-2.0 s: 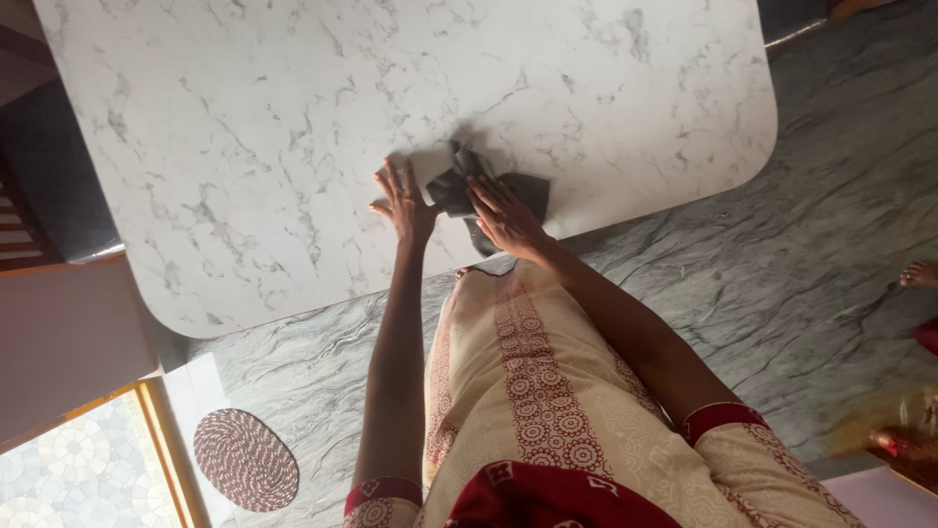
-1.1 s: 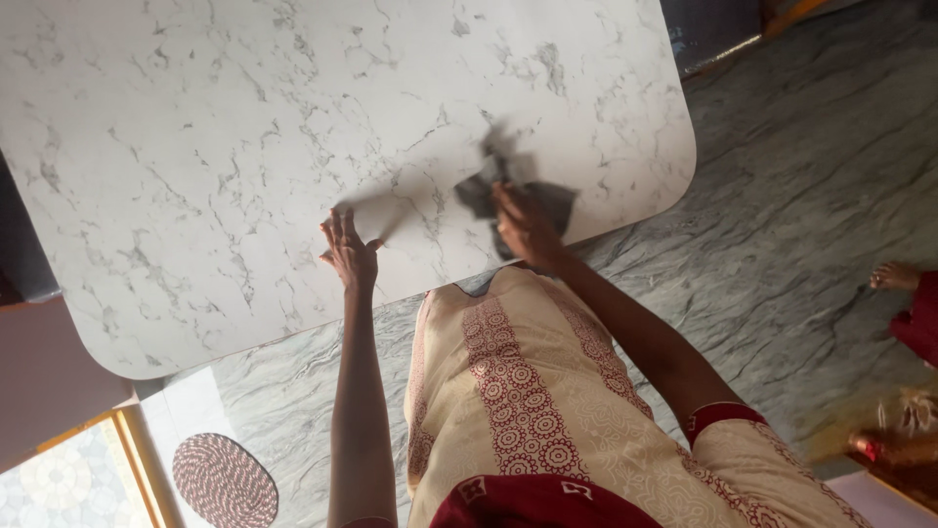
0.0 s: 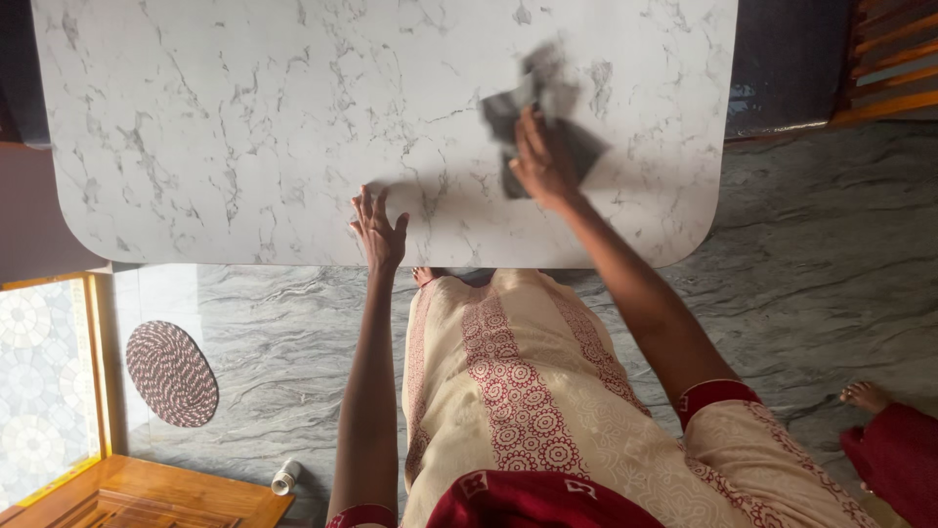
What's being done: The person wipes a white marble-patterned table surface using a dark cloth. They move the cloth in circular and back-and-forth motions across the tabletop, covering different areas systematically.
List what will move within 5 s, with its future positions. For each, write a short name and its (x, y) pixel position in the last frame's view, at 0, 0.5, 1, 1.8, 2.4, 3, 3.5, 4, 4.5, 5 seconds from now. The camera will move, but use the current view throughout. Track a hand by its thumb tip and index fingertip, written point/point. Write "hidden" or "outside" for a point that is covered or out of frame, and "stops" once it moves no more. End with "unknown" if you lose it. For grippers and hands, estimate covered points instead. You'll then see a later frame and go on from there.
dark gray cloth: (539, 133) (602, 223) (559, 226) (478, 169) (429, 171) (418, 159) (381, 154) (282, 141) (411, 151) (329, 93)
left hand: (407, 217)/(383, 189) (409, 226)/(381, 190) (411, 224)/(383, 192) (499, 220)/(479, 164) (427, 177)/(407, 150) (463, 171)/(456, 137) (414, 166)/(405, 128) (295, 137)/(275, 105) (443, 170)/(439, 128) (333, 94)/(334, 60)
right hand: (514, 157)/(520, 120) (596, 249)/(587, 224) (543, 260)/(543, 224) (550, 187)/(565, 156) (474, 189)/(474, 161) (523, 189)/(535, 163) (538, 201)/(549, 176) (540, 201)/(559, 176) stops

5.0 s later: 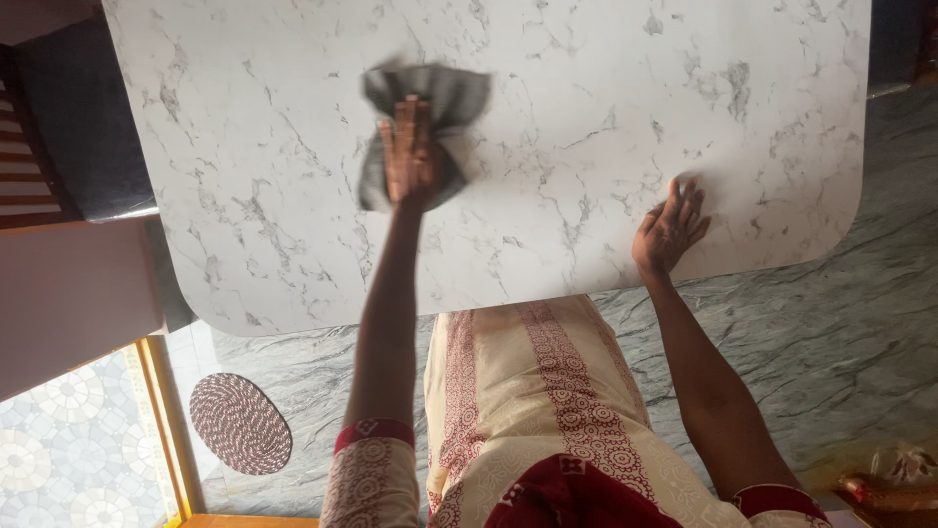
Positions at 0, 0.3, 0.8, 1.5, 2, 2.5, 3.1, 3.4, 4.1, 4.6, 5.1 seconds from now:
dark gray cloth: (419, 135) (324, 177) (461, 174) (495, 209) (362, 236) (508, 205) (386, 168) (302, 172) (468, 184) (347, 159) (275, 252)
left hand: (422, 135)/(422, 101) (339, 177)/(314, 144) (479, 185)/(474, 146) (510, 222)/(508, 186) (378, 231)/(351, 207) (529, 222)/(532, 180) (401, 181)/(389, 139) (327, 172)/(297, 136) (494, 210)/(502, 169) (363, 163)/(350, 121) (299, 255)/(265, 229)
right hand: (659, 208)/(677, 180) (658, 206)/(677, 179) (657, 209)/(677, 180) (651, 205)/(671, 176) (641, 199)/(661, 171) (647, 199)/(666, 173) (572, 213)/(589, 187) (576, 208)/(601, 187) (575, 208)/(601, 188) (577, 213)/(601, 194) (575, 206)/(600, 186)

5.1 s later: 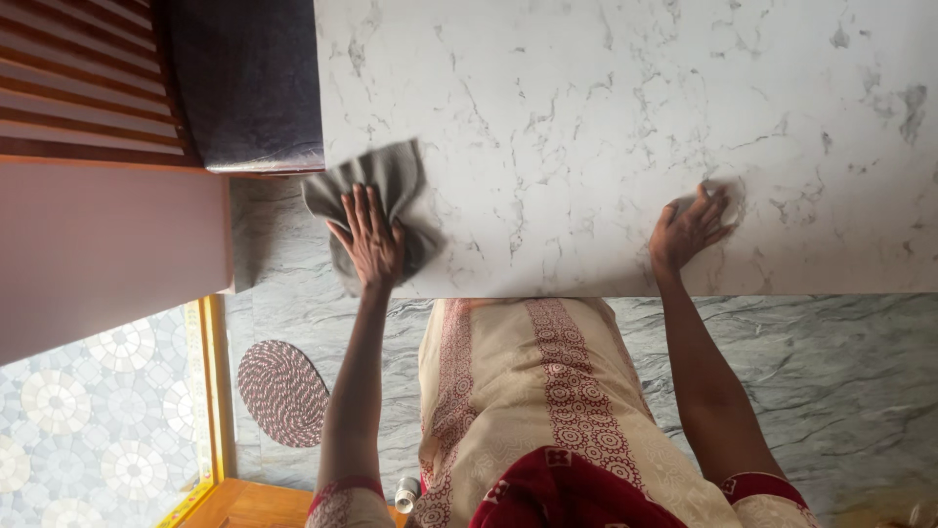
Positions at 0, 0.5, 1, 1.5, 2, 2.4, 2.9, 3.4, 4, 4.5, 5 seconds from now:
dark gray cloth: (371, 213) (363, 181) (456, 183) (417, 199) (536, 135) (668, 177) (480, 187) (558, 200) (630, 234) (437, 252) (572, 154)
left hand: (392, 219)/(366, 188) (390, 187)/(366, 152) (493, 189)/(464, 153) (346, 206)/(323, 188) (348, 205)/(322, 189) (348, 202)/(321, 188) (348, 206)/(323, 189) (346, 208)/(321, 192) (348, 210)/(321, 193) stops
right hand: (671, 206)/(702, 189) (651, 193)/(668, 180) (493, 198)/(492, 183) (394, 227)/(387, 180) (512, 132)/(532, 92) (661, 161)/(695, 142) (459, 188)/(440, 161) (538, 191)/(532, 172) (600, 238)/(601, 208) (428, 279)/(405, 262) (559, 154)/(554, 122)

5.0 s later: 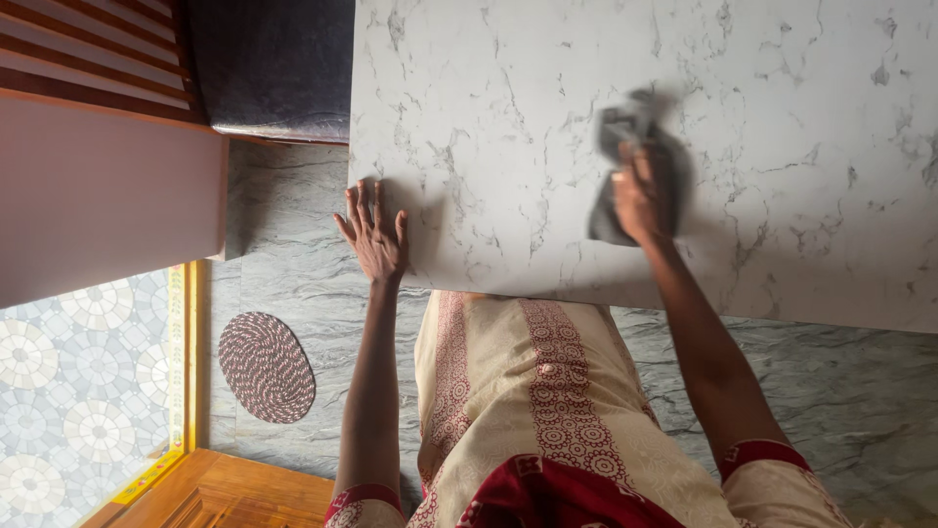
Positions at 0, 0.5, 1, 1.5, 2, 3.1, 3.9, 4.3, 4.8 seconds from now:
dark gray cloth: (638, 176) (609, 171) (462, 175) (701, 83) (633, 79) outside outside outside outside
left hand: (403, 211)/(376, 182) (407, 203)/(373, 176) (409, 202)/(372, 180) (409, 195)/(378, 171) (413, 197)/(383, 172) (483, 36)/(456, 5) (489, 23)/outside (485, 10)/outside outside
right hand: (622, 173)/(626, 141) (580, 172)/(591, 139) (427, 188)/(412, 154) (681, 74)/(718, 46) (593, 70)/(622, 27) outside outside outside outside

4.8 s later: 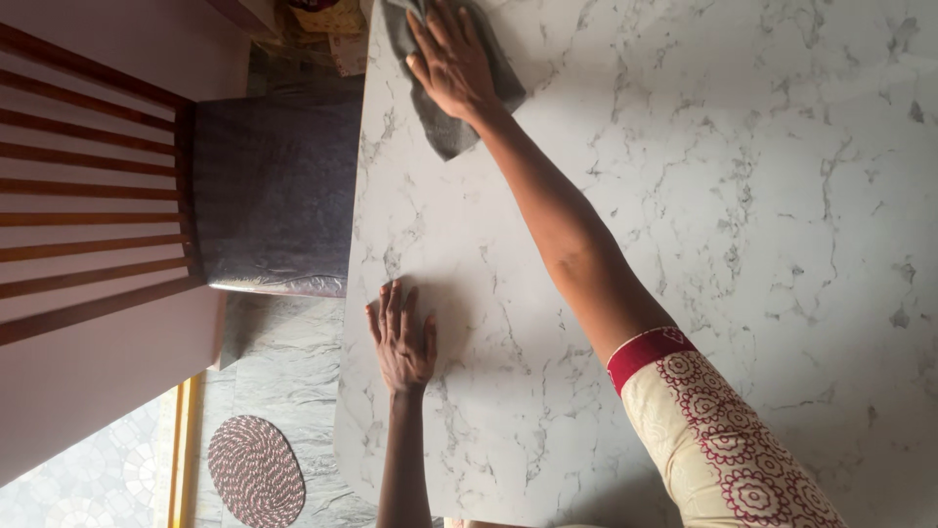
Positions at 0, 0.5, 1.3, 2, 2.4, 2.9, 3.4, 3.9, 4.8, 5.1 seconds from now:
dark gray cloth: (454, 73) (643, 47) (708, 157) (477, 212) (659, 223) (748, 317) (532, 301) (594, 381) (501, 474) (511, 470)
left hand: (431, 315)/(411, 288) (425, 314)/(409, 288) (428, 306)/(412, 279) (420, 314)/(405, 287) (401, 319)/(388, 294) (404, 320)/(391, 293) (410, 337)/(395, 310) (405, 352)/(392, 325) (437, 498)/(439, 471) (510, 479)/(512, 455)
right hand: (409, 54)/(413, 10) (654, 3)/outside (692, 126)/(730, 101) (434, 208)/(449, 163) (630, 205)/(667, 172) (742, 292)/(789, 282) (488, 291)/(511, 256) (558, 372)/(577, 335) (480, 469)/(496, 428) (650, 453)/(684, 439)

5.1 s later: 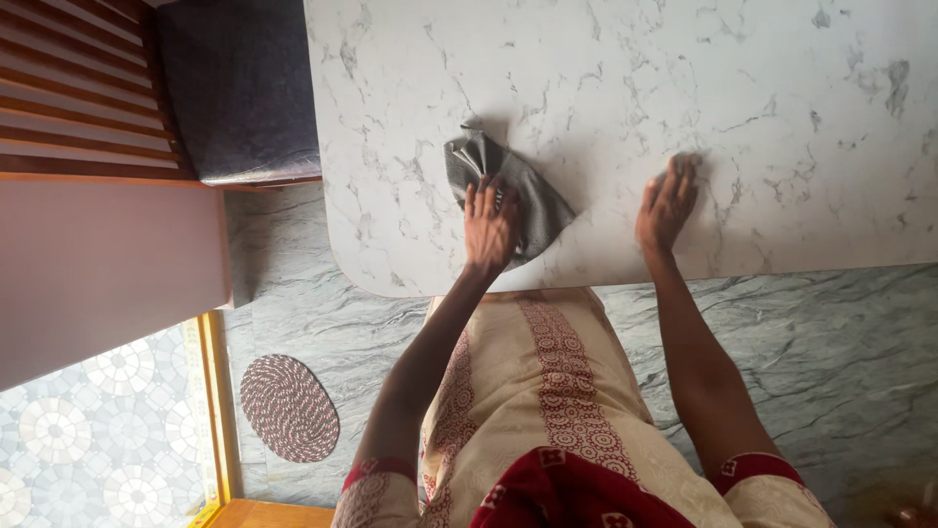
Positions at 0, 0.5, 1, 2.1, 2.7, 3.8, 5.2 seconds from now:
dark gray cloth: (507, 199) (549, 180) (477, 115) (412, 68) (421, 146) (506, 205) (853, 191)
left hand: (507, 207)/(506, 184) (599, 206)/(596, 167) (528, 138)/(514, 97) (457, 91)/(447, 51) (455, 167)/(450, 129) (534, 246)/(526, 203) (511, 223)/(491, 208)
right hand: (637, 178)/(668, 153) (638, 192)/(676, 167) (638, 197)/(675, 172) (639, 205)/(675, 179) (641, 195)/(677, 170) (639, 194)/(678, 168) (839, 199)/(886, 164)

